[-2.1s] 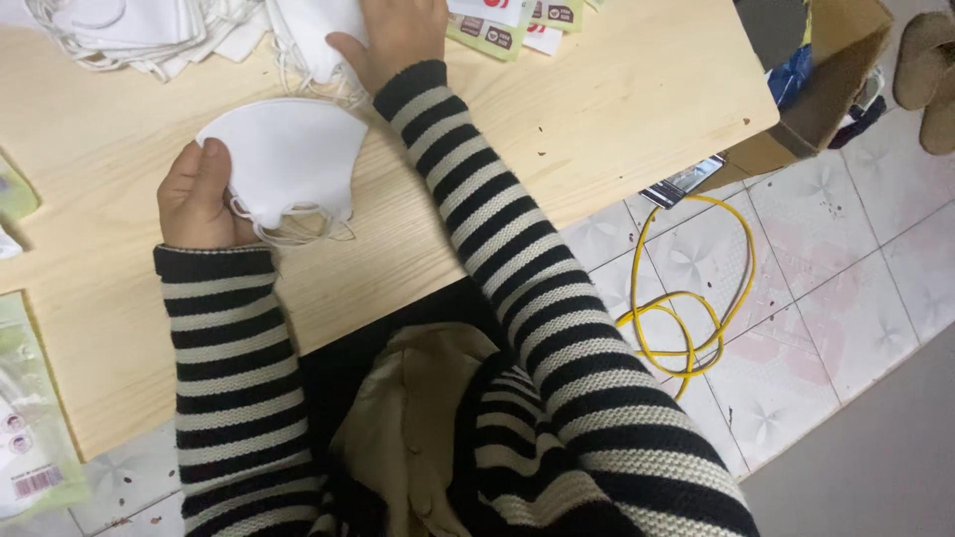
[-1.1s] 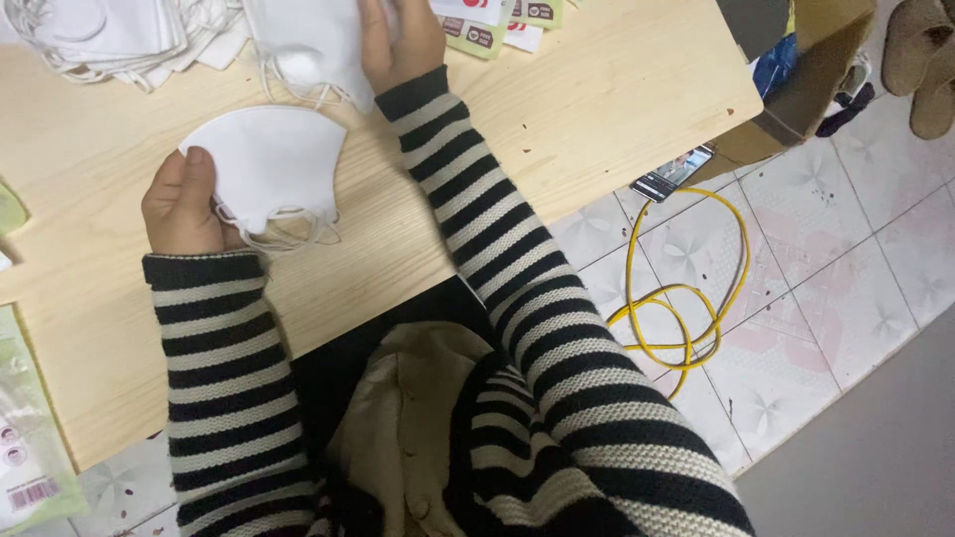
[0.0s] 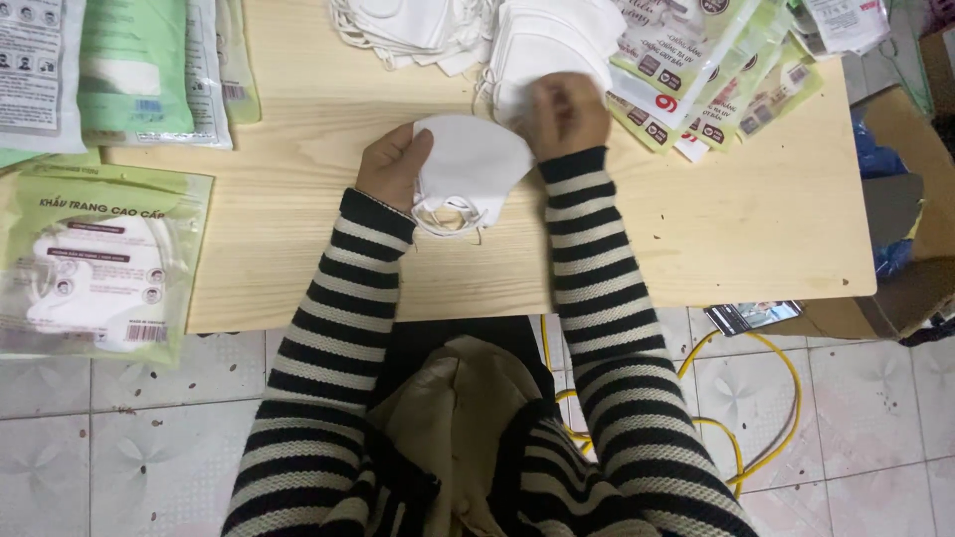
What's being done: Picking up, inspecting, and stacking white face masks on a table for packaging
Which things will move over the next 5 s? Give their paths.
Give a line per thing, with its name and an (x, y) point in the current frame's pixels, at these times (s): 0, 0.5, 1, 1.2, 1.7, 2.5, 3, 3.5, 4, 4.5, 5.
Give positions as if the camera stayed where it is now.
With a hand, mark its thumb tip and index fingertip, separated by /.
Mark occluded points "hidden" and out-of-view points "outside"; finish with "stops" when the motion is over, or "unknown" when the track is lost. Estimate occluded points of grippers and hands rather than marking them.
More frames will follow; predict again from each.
white face mask: (545, 60) (547, 78) (481, 154) (471, 155) (478, 158) hidden hidden hidden hidden hidden hidden
white face mask: hidden hidden (551, 60) (551, 60) (549, 63) (491, 141) (474, 154) (476, 155) (477, 156) (478, 155) (459, 157)
white face mask: hidden hidden hidden hidden hidden (548, 53) (548, 53) (548, 53) (539, 66) (537, 66) (528, 118)
right hand: (535, 87)/(534, 88) (595, 70)/(590, 68) (504, 118)/(510, 122) (496, 124)/(503, 126) (560, 93)/(611, 42) (526, 113)/(533, 116) (512, 115)/(518, 114) (560, 91)/(610, 44) (589, 79)/(589, 77) (566, 91)/(599, 55) (559, 89)/(564, 87)

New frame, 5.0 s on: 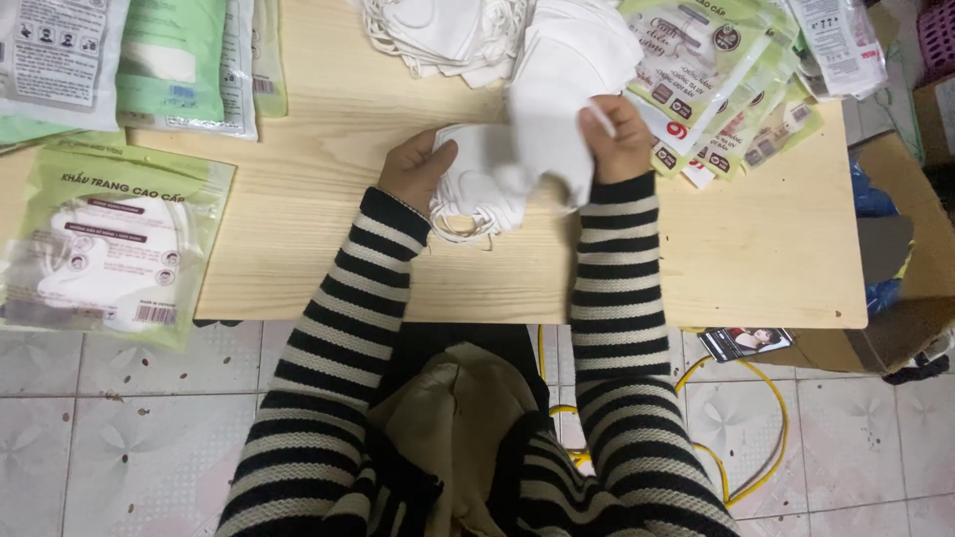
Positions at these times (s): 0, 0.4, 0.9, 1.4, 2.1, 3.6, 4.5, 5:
white face mask: (552, 137) (494, 163) (499, 170) (501, 171) hidden hidden hidden hidden
white face mask: hidden (566, 78) (564, 86) (593, 75) (504, 173) (490, 150) hidden hidden
white face mask: hidden hidden hidden hidden (576, 66) (569, 62) (492, 154) (494, 155)
left hand: (454, 145)/(465, 126) (452, 135)/(457, 121) (458, 158)/(465, 127) (455, 158)/(473, 151) (452, 135)/(463, 144) (443, 128)/(447, 150) (453, 130)/(464, 138) (450, 138)/(466, 139)
right hand: (581, 113)/(586, 110) (526, 134)/(536, 128) (579, 125)/(617, 94) (642, 98)/(648, 102) (545, 148)/(551, 138) (584, 83)/(622, 38) (525, 125)/(538, 119) (574, 84)/(622, 35)

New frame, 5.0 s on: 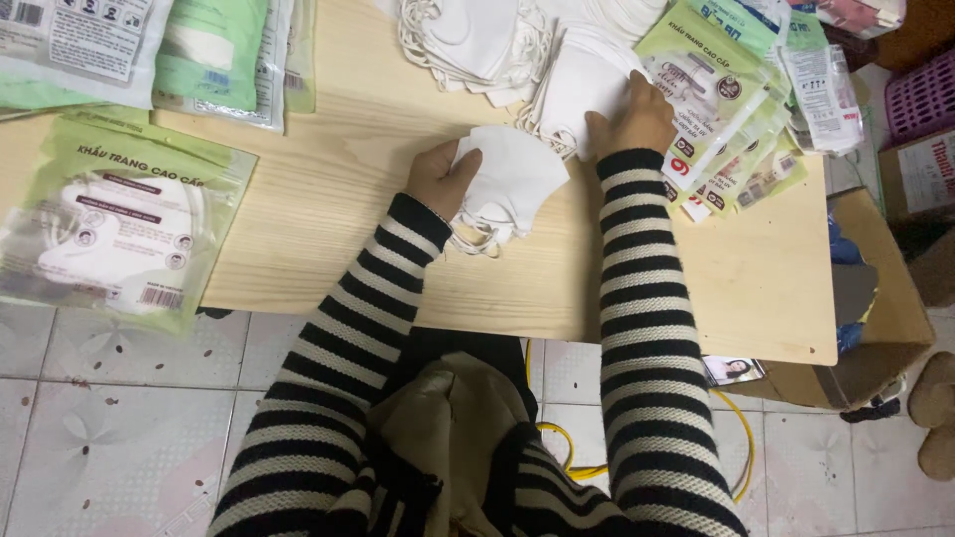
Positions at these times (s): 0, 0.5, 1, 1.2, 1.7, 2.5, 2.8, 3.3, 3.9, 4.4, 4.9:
white face mask: (582, 92) (613, 77) (517, 169) (510, 171) (516, 173) hidden hidden hidden hidden hidden hidden
white face mask: hidden hidden (591, 87) (591, 87) (586, 90) (546, 163) (516, 173) (517, 177) (517, 181) hidden hidden
white face mask: hidden hidden hidden hidden hidden hidden (590, 86) (590, 86) (579, 97) (551, 152) (507, 172)
left hand: (476, 152)/(490, 154) (475, 150)/(489, 145) (469, 142)/(480, 148) (481, 143)/(489, 147) (477, 153)/(493, 148) (480, 141)/(474, 127) (472, 129)/(475, 129) (485, 154)/(485, 137) (482, 167)/(499, 165) (469, 146)/(486, 152) (466, 131)/(476, 153)
right hand: (590, 113)/(639, 73) (652, 84)/(655, 89) (544, 156)/(550, 151) (534, 157)/(542, 155) (596, 112)/(641, 70) (578, 149)/(592, 126) (548, 161)/(557, 143) (581, 127)/(588, 118) (619, 108)/(628, 101) (599, 131)/(610, 126) (546, 154)/(556, 153)

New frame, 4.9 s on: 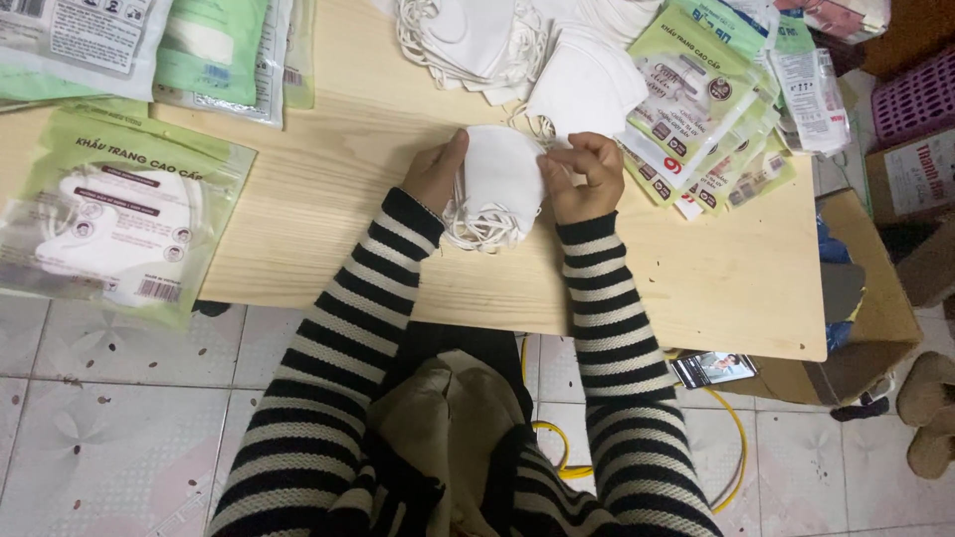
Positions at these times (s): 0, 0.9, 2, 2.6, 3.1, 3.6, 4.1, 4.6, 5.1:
white face mask: (582, 90) (582, 90) (597, 85) (516, 170) (511, 170) (511, 174) (516, 180) (516, 182) hidden
white face mask: hidden hidden hidden (593, 81) (593, 81) (593, 81) (584, 81) (600, 66) (506, 169)
left hand: (463, 132)/(473, 155) (460, 139)/(465, 145) (472, 153)/(468, 169) (459, 134)/(470, 163) (459, 140)/(474, 140) (459, 138)/(475, 160) (476, 155)/(483, 169) (474, 166)/(490, 140) (466, 133)/(463, 127)
right hand: (541, 155)/(551, 154) (553, 155)/(565, 154) (636, 93)/(643, 94) (559, 134)/(573, 131) (553, 143)/(564, 140) (551, 145)/(559, 142) (594, 99)/(634, 68) (635, 84)/(638, 87) (537, 160)/(552, 144)

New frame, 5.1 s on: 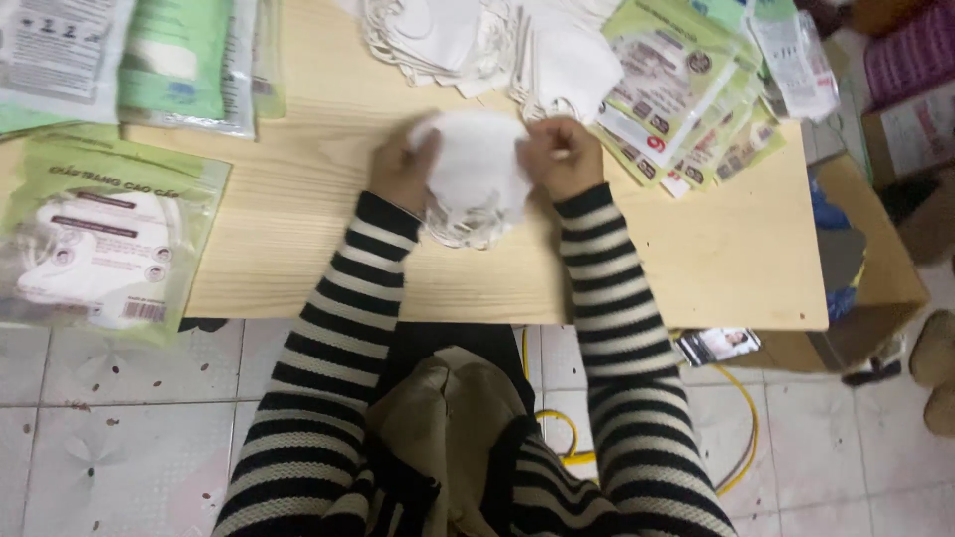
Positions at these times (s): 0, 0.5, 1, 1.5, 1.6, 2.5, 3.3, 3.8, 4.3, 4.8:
stack of white face masks: (475, 179) (484, 194) (569, 125) (572, 85) stops
white face mask: (477, 160) (409, 103) (468, 155) (472, 166) (469, 166) (459, 166) (444, 170) hidden hidden hidden
white face mask: hidden hidden hidden hidden hidden (559, 119) (508, 164) (475, 182) (440, 146) (411, 120)
white face mask: hidden hidden hidden hidden hidden hidden hidden (540, 131) (516, 160) (519, 203)
left hand: (435, 127)/(433, 120) (372, 108)/(387, 82) (431, 130)/(435, 121) (435, 137)/(444, 134) (430, 136)/(439, 136) (419, 135)/(427, 160) (425, 141)/(439, 140) (446, 145)/(457, 142) (388, 117)/(399, 114) (381, 119)/(385, 100)
right hand: (510, 148)/(524, 130) (465, 194)/(476, 146) (539, 123)/(561, 108) unknown

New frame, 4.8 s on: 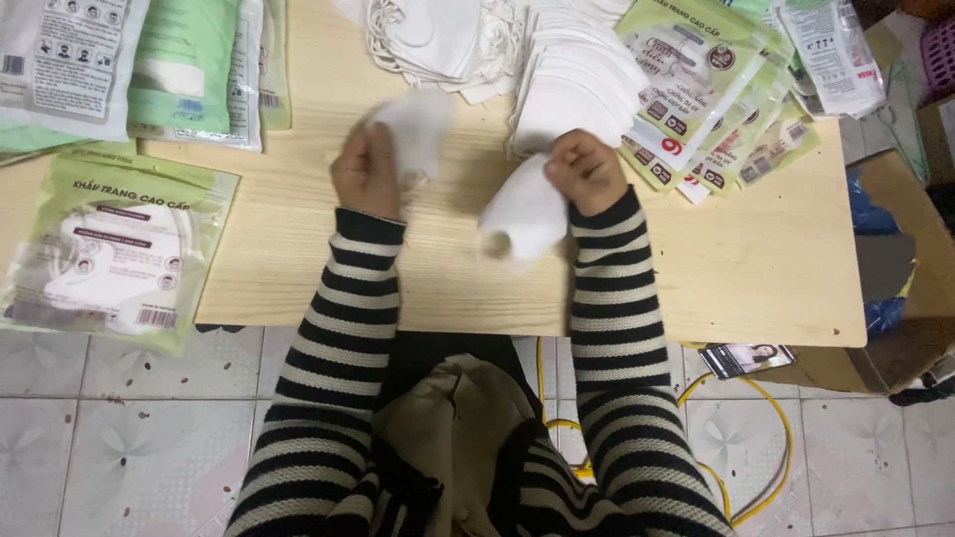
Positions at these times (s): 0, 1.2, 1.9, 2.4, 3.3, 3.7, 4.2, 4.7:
white face mask: (525, 212) (474, 175) (454, 173) hidden hidden hidden hidden hidden
white face mask: (571, 104) (562, 116) (520, 159) (481, 179) (477, 169) (463, 165) hidden hidden
white face mask: hidden hidden hidden (578, 101) (575, 111) (535, 162) (481, 166) (483, 170)
left hand: (383, 131)/(388, 112) (439, 147)/(446, 132) (436, 146)/(446, 131) (452, 154)/(457, 137) (439, 145)/(442, 127) (435, 142)/(441, 124) (431, 142)/(446, 131) (444, 147)/(448, 129)
right hand: (546, 161)/(548, 150) (576, 132)/(605, 99) (551, 131)/(560, 124) (508, 145)/(516, 140) (628, 111)/(636, 113) (559, 134)/(567, 130) (523, 142)/(529, 140) (589, 129)/(622, 104)

